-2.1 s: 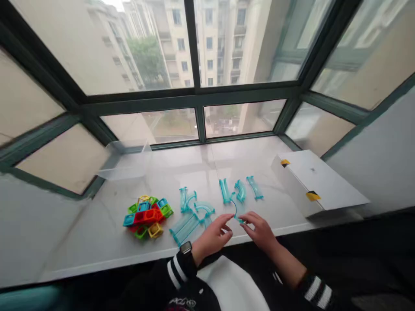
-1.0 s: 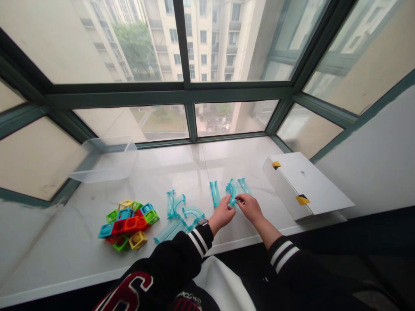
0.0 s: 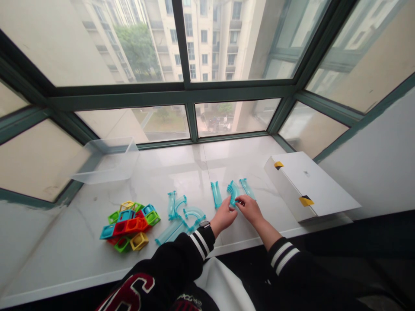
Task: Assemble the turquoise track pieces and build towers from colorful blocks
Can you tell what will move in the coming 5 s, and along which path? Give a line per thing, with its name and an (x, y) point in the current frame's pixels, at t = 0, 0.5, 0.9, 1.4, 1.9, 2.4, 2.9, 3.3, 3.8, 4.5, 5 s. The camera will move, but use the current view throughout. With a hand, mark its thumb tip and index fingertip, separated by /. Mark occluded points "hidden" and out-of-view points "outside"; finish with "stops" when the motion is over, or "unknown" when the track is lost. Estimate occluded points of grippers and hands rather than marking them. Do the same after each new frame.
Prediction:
large curved turquoise track piece: (198, 236) (198, 236) (198, 236) (198, 236) (198, 236) (198, 236) (198, 236) (198, 236) (198, 236) (198, 238) (184, 241)
left hand: (236, 214)/(232, 194) (236, 214)/(232, 194) (236, 214)/(232, 194) (234, 213)/(230, 195) (202, 215)/(199, 200) (164, 238)/(164, 225) (171, 254)/(172, 246) (169, 250)/(171, 251) (168, 247)/(172, 240) (163, 244)/(163, 248) (163, 242)/(166, 241)
right hand: (237, 203)/(235, 202) (237, 203)/(235, 201) (237, 203)/(235, 201) (238, 204)/(234, 201) (238, 203)/(234, 201) (237, 224)/(234, 220) (213, 243)/(207, 232) (213, 243)/(208, 232) (212, 250)/(203, 237) (208, 250)/(202, 243) (200, 257)/(188, 244)

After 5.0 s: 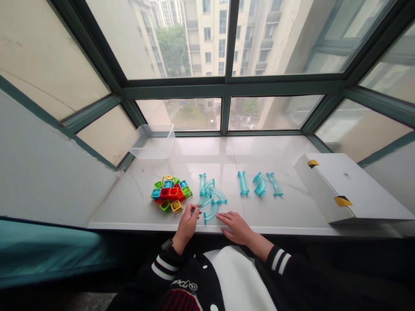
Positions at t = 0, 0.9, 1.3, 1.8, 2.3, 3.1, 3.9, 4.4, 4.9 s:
straight turquoise track piece: (205, 204) (236, 200) (234, 197) (235, 194) (238, 192) (247, 179) (243, 181) stops
left hand: (198, 208)/(199, 209) (228, 208)/(232, 201) (225, 205)/(226, 196) (231, 210)/(231, 202) (234, 209)/(233, 200) (248, 196)/(246, 186) (244, 195)/(243, 186) stops
right hand: (225, 230)/(215, 216) (235, 213)/(226, 204) (236, 210)/(232, 205) (238, 212)/(235, 204) (241, 210)/(237, 208) (252, 191)/(247, 187) stops

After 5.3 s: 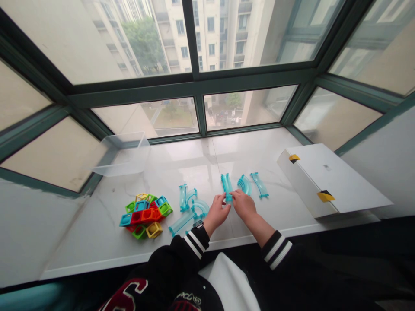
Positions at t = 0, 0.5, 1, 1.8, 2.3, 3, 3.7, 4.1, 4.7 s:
wavy turquoise track piece: (183, 196) (183, 196) (183, 196) (183, 196) (184, 193) (182, 199) (181, 202) (189, 208) (196, 209)
left hand: (229, 205)/(227, 193) (220, 206)/(217, 193) (180, 220)/(181, 211) (186, 229)/(187, 220) (190, 202)/(181, 191) (183, 209)/(179, 199) (183, 213)/(180, 203) (186, 216)/(186, 209) (193, 219)/(193, 211)
right hand: (234, 197)/(230, 194) (236, 200)/(231, 195) (238, 224)/(232, 223) stops

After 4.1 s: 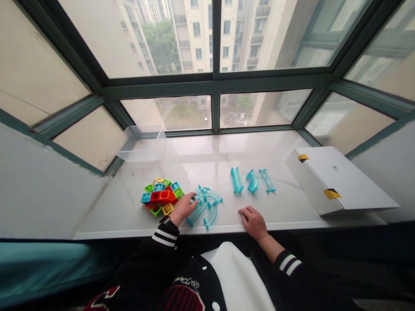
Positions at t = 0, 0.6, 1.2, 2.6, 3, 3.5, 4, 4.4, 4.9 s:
wavy turquoise track piece: (200, 194) (208, 195) (220, 198) (219, 205) (233, 198) (278, 179) (267, 177) stops
left hand: (197, 201)/(197, 196) (205, 202)/(204, 196) (219, 208)/(218, 200) (210, 200)/(209, 197) (211, 207)/(209, 198) (205, 216)/(202, 200) stops
right hand: (244, 214)/(239, 212) (244, 214)/(239, 212) (225, 221)/(221, 204) (229, 218)/(228, 207) (246, 213)/(246, 202) (280, 191)/(285, 188) (267, 183)/(272, 181) (267, 185)/(273, 183) (266, 187)/(272, 186)

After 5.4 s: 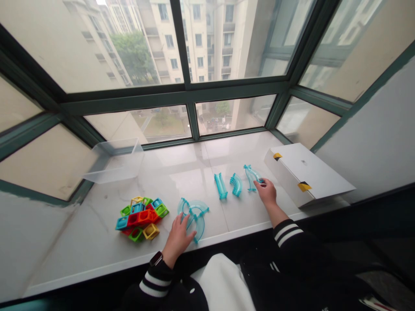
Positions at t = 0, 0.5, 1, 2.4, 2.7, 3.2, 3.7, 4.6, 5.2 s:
wavy turquoise track piece: (254, 175) (255, 178) (255, 177) (201, 223) (193, 219) (199, 213) (199, 215) (249, 176) (257, 177)
left hand: (192, 230)/(189, 216) (191, 228)/(187, 215) (190, 227)/(186, 214) (200, 219)/(209, 216) (196, 214)/(196, 211) (199, 215)/(201, 211) (204, 217)/(204, 213) (195, 218)/(194, 212) (185, 225)/(183, 220)
right hand: (255, 181)/(259, 181) (256, 183)/(261, 183) (261, 179)/(261, 183) (220, 212)/(215, 199) (204, 240)/(203, 212) (209, 226)/(208, 211) (213, 228)/(210, 214) (255, 191)/(258, 184) (257, 184)/(262, 183)

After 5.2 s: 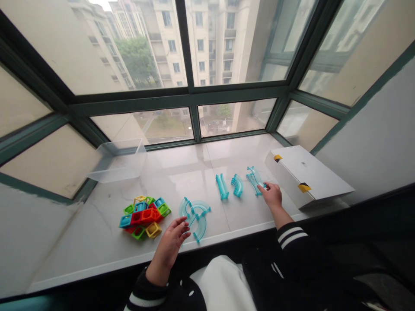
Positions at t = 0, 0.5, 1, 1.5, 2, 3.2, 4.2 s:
right hand: (258, 184)/(263, 184) (256, 188)/(260, 186) (256, 188)/(261, 186) (255, 189)/(260, 187) (254, 189)/(260, 187) (257, 200)/(262, 197) (248, 203)/(249, 202)

